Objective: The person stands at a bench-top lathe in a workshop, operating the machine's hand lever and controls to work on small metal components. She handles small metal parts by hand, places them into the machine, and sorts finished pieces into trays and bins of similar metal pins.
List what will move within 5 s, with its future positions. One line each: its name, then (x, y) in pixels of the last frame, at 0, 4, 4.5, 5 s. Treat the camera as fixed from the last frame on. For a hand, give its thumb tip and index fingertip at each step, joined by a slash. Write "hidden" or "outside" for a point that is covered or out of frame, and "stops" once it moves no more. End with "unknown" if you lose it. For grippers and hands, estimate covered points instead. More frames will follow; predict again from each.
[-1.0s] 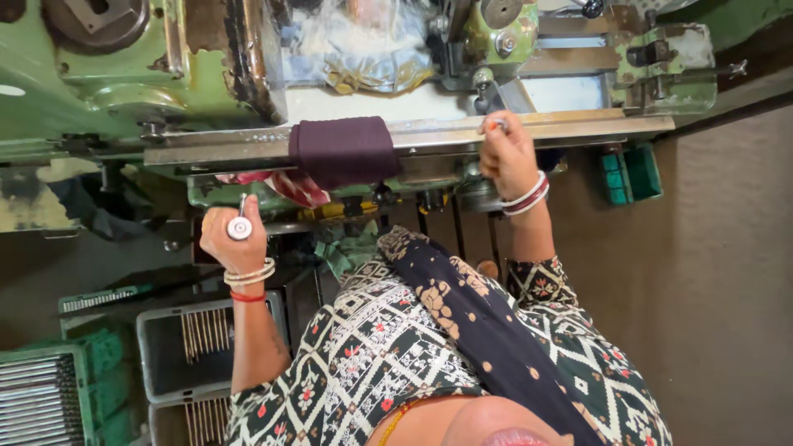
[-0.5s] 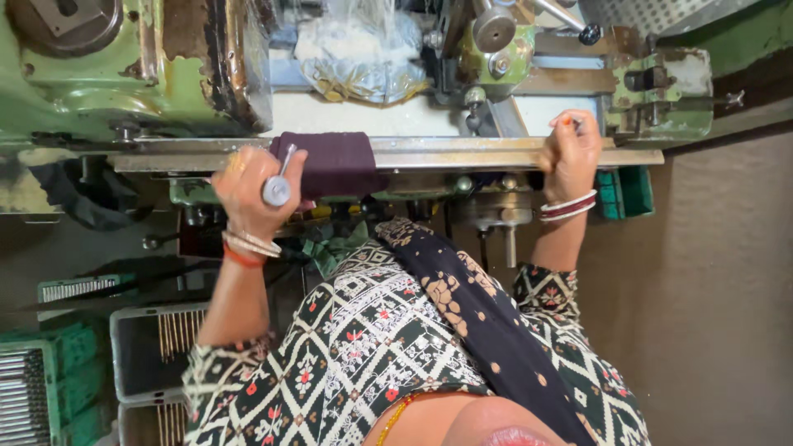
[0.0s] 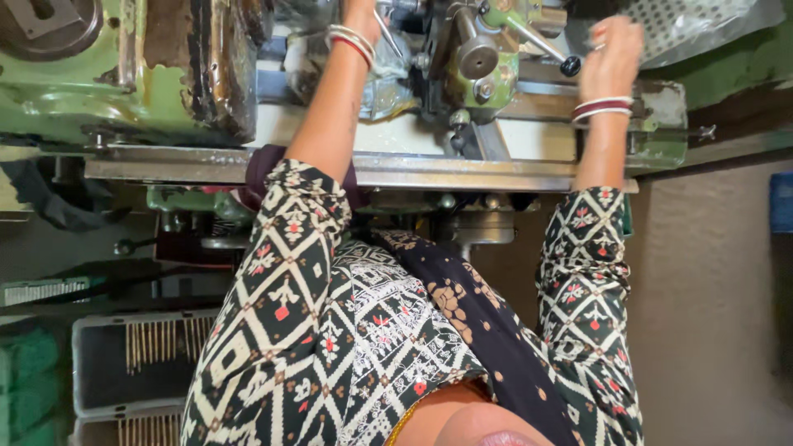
right hand: (602, 37)/(596, 20) (545, 80)/(549, 63) (691, 188)/(697, 175) (562, 211)/(561, 197)

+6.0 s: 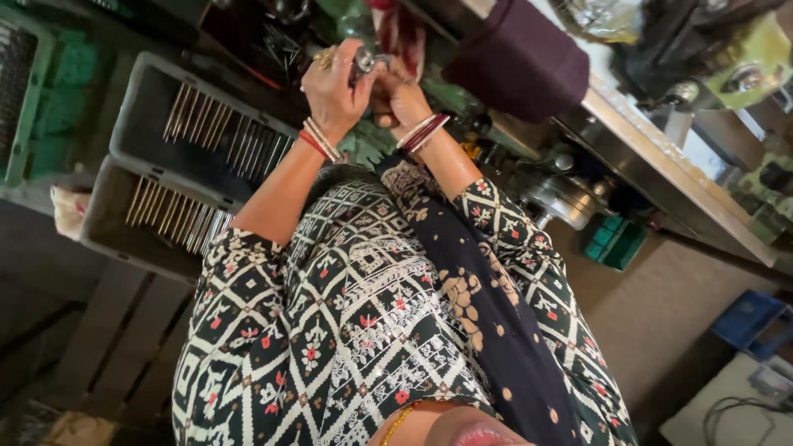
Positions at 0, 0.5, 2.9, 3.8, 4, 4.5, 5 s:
round steel clamp collar with prong: (364, 59) (342, 73) (449, 99) hidden hidden (349, 58) (364, 95)
small steel hex key: (384, 62) (365, 69) (451, 117) hidden hidden hidden hidden
steel pin: (357, 69) (337, 80) hidden hidden hidden hidden hidden
steel pin: hidden hidden hidden hidden hidden (349, 135) (327, 116)
left hand: (377, 61)/(360, 42) (357, 72)/(338, 54) unknown
right hand: (373, 54)/(369, 61) (372, 53)/(364, 61) (458, 97)/(450, 108) (354, 60)/(347, 78) (337, 51)/(330, 78) (359, 57)/(353, 67) (379, 64)/(384, 94)

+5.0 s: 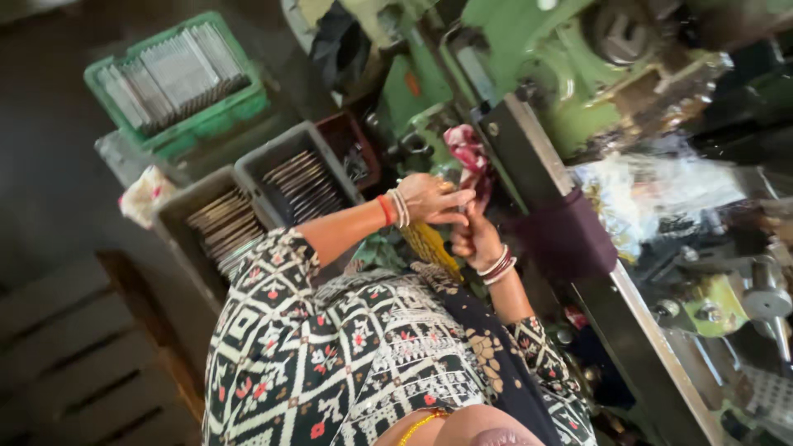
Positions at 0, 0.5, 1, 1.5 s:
round steel clamp collar with prong: (462, 213) (468, 242) (475, 221) hidden
steel pin: (430, 214) (431, 185) (473, 221) (686, 204)
left hand: (460, 215)/(463, 195) (470, 246)/(460, 236) (502, 225)/(477, 218) (740, 170)/(726, 177)
right hand: (473, 202)/(467, 221) (474, 231)/(456, 249) (577, 325)/(569, 325) outside

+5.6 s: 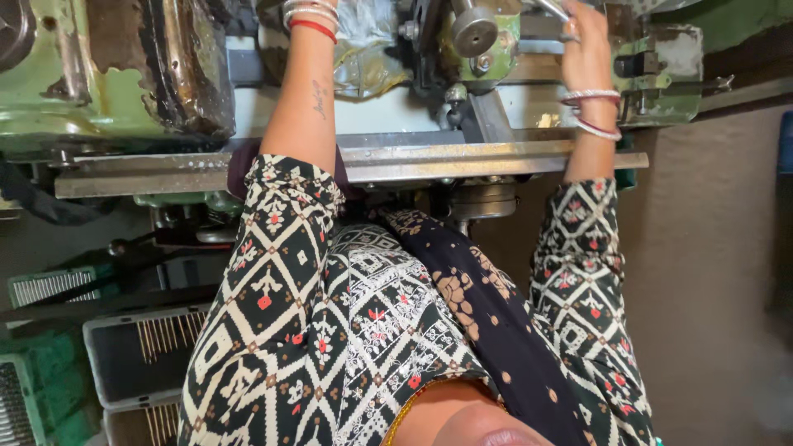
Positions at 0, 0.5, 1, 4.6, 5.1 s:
round steel clamp collar with prong: hidden hidden (94, 95) (229, 244) (230, 260)
steel pin: hidden hidden hidden (264, 287) (224, 295)
right hand: (580, 16)/outside (549, 155)/(554, 151) (497, 197)/(508, 190) (202, 245)/(210, 237) (267, 234)/(280, 259)

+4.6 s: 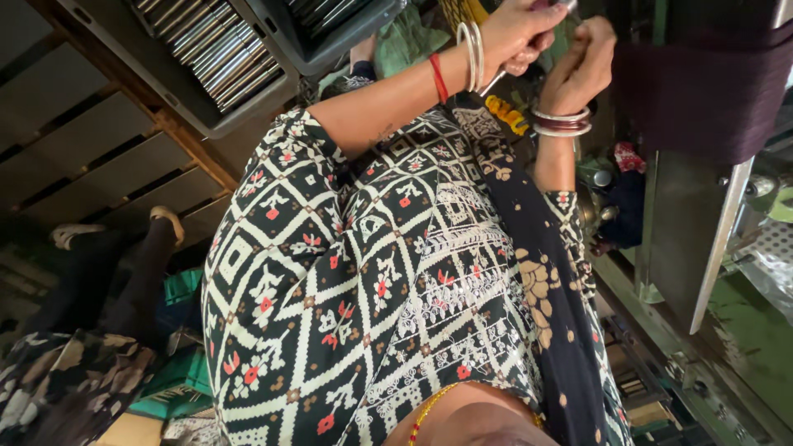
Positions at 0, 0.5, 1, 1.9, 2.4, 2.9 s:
steel lever with black ball knob: outside outside outside outside outside (762, 184)
round steel clamp collar with prong: (560, 5) (527, 13) (497, 20) (598, 29) (685, 71) hidden
small steel hex key: hidden hidden (574, 97) (679, 304) (665, 306) hidden
steel pin: (498, 78) (471, 24) outside (594, 31) (682, 69) outside
right hand: outside (557, 42)/(529, 74) (574, 82)/(561, 90) (685, 295)/(675, 292) (677, 298)/(668, 295) (774, 241)/outside

